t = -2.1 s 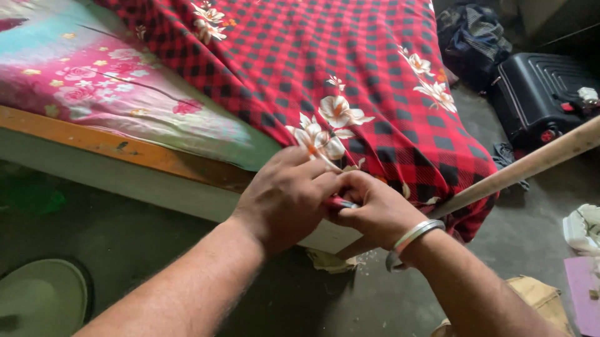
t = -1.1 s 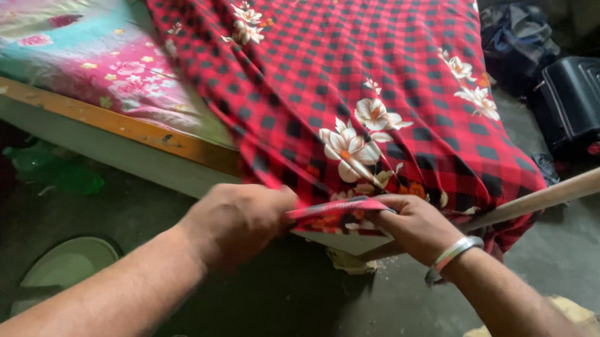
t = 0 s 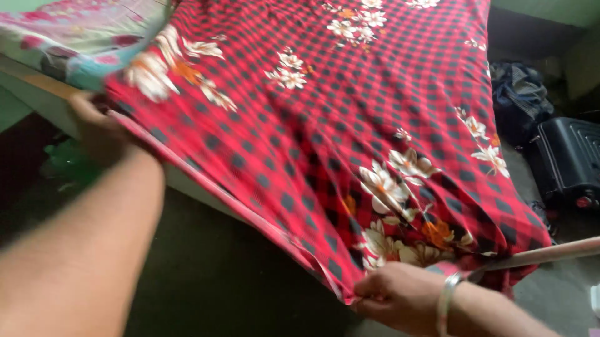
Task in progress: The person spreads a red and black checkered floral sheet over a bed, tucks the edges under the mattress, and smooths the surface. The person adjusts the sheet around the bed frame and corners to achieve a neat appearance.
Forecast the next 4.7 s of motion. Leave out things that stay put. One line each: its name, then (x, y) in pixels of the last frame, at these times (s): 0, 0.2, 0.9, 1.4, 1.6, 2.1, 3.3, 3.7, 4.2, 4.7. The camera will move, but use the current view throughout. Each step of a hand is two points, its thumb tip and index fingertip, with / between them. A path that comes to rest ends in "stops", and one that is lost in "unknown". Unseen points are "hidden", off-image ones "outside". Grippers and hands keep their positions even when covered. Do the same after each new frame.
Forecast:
red and black checkered floral sheet: (337, 122) (335, 117) (343, 102) (341, 104) (331, 96) (307, 107) (225, 75) (192, 83) (171, 78) (182, 106)
left hand: (169, 82)/(167, 81) (159, 77)/(156, 74) (217, 155)/(200, 156) (191, 122)/(187, 111) (199, 119)/(193, 114) (92, 87)/(78, 86) outside outside outside outside
right hand: (359, 306)/(374, 305) (352, 273)/(336, 237) (289, 145)/(273, 148) (216, 166)/(231, 104) (227, 128)/(223, 121) (298, 236)/(290, 245) (222, 215)/(217, 225) (114, 177)/(112, 168) outside outside

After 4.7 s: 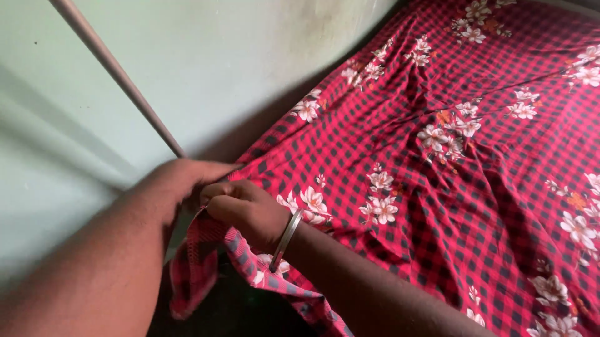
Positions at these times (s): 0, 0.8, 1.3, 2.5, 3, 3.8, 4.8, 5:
red and black checkered floral sheet: (431, 168) (393, 170) (365, 165) (326, 154) (342, 148) (345, 154) (343, 162) (347, 167)
left hand: (235, 171)/(227, 183) (200, 196)/(200, 171) (237, 185)/(215, 183) (225, 144)/(230, 160) (242, 185)/(251, 188) (236, 194)/(232, 180) (251, 194)/(234, 174) (242, 202)/(232, 190)
right hand: (215, 209)/(220, 219) (269, 239)/(266, 228) (267, 233)/(275, 202) (272, 204)/(283, 193) (269, 202)/(291, 189) (271, 199)/(290, 181) (264, 228)/(261, 211) (269, 242)/(262, 224)

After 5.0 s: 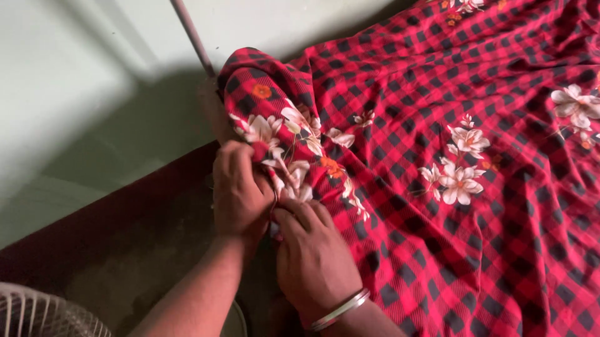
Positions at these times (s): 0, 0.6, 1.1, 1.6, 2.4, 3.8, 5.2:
red and black checkered floral sheet: (441, 159) (441, 165) (449, 180) (450, 189) (469, 200) (569, 256) outside
left hand: (259, 171)/(249, 150) (292, 188)/(275, 175) (272, 209)/(275, 161) (284, 183)/(271, 169) (312, 208)/(298, 181) (406, 269)/(391, 253) (452, 280)/(411, 250)
right hand: (287, 244)/(281, 214) (258, 236)/(287, 209) (265, 289)/(307, 254) (271, 260)/(310, 255) (288, 302)/(335, 285) (371, 310)/(400, 287) outside/(475, 319)

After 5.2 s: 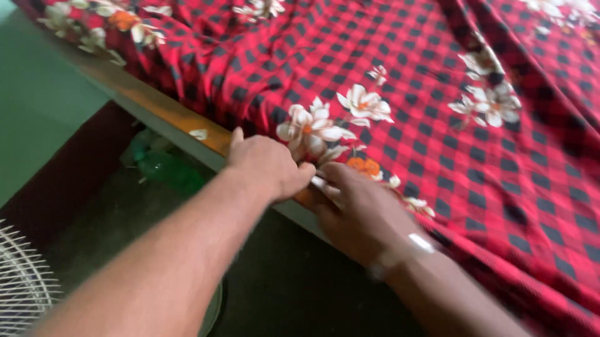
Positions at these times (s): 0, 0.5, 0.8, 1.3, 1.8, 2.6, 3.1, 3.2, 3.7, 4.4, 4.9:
red and black checkered floral sheet: (394, 94) (396, 101) (402, 105) (396, 102) (400, 93) (433, 102) (429, 109) (421, 109) (433, 112) (488, 121) (513, 126)
left hand: (311, 163)/(280, 161) (310, 164)/(293, 147) (324, 191)/(326, 174) (351, 214)/(322, 176) (381, 226)/(339, 171) (380, 195)/(346, 166) (385, 202)/(343, 155) (383, 203)/(340, 159) (396, 216)/(354, 147) (417, 248)/(430, 199) (414, 227)/(418, 210)
right hand: (314, 202)/(328, 179) (342, 229)/(355, 212) (380, 197)/(375, 182) (404, 224)/(396, 200) (402, 248)/(401, 213) (483, 272)/(450, 212) (456, 295)/(484, 249) (444, 289)/(488, 251) (449, 285)/(522, 253) (475, 275)/(506, 264) (464, 282)/(513, 272)

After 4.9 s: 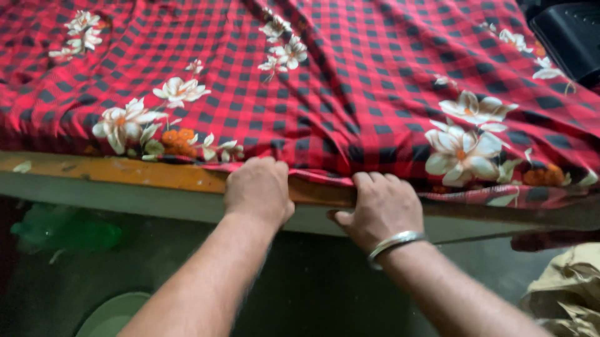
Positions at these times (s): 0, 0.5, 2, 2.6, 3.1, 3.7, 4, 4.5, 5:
red and black checkered floral sheet: (295, 84) (286, 92) (251, 98) (242, 97) (268, 88) (299, 88) (329, 83) (333, 77) (345, 79)
left hand: (282, 196)/(278, 181) (265, 213)/(265, 182) (226, 219)/(208, 181) (170, 228)/(139, 198) (169, 207)/(139, 166) (326, 229)/(311, 198) (329, 220)/(312, 191) (318, 203)/(306, 184) (340, 230)/(348, 183)
right hand: (333, 217)/(359, 189) (327, 223)/(350, 152) (321, 212)/(336, 137) (320, 214)/(333, 149) (315, 214)/(338, 183) (328, 209)/(343, 173) (389, 201)/(412, 172) (442, 218)/(466, 189) (431, 227)/(449, 202)

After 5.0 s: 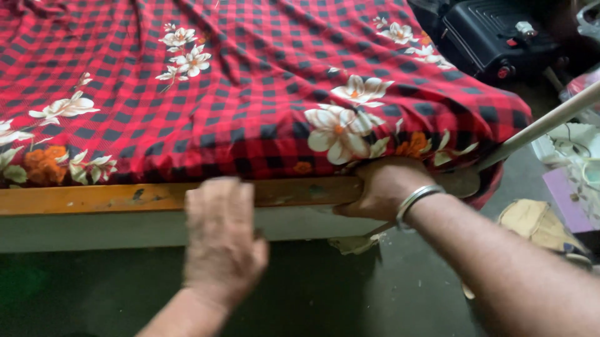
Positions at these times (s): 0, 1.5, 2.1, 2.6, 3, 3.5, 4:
red and black checkered floral sheet: (244, 89) (278, 103) (264, 112) (248, 101) (264, 100) (269, 92) (291, 93)
left hand: (254, 225)/(254, 181) (391, 262)/(372, 214) (377, 203)/(369, 195) (382, 198)/(350, 208) (391, 198)/(350, 198) (365, 224)/(325, 235) (339, 222)/(321, 227)
right hand: (337, 214)/(355, 190) (382, 191)/(426, 158) (377, 197)/(384, 196) (439, 210)/(438, 209) (467, 159)/(492, 72) (439, 176)/(440, 144) (398, 271)/(396, 260)

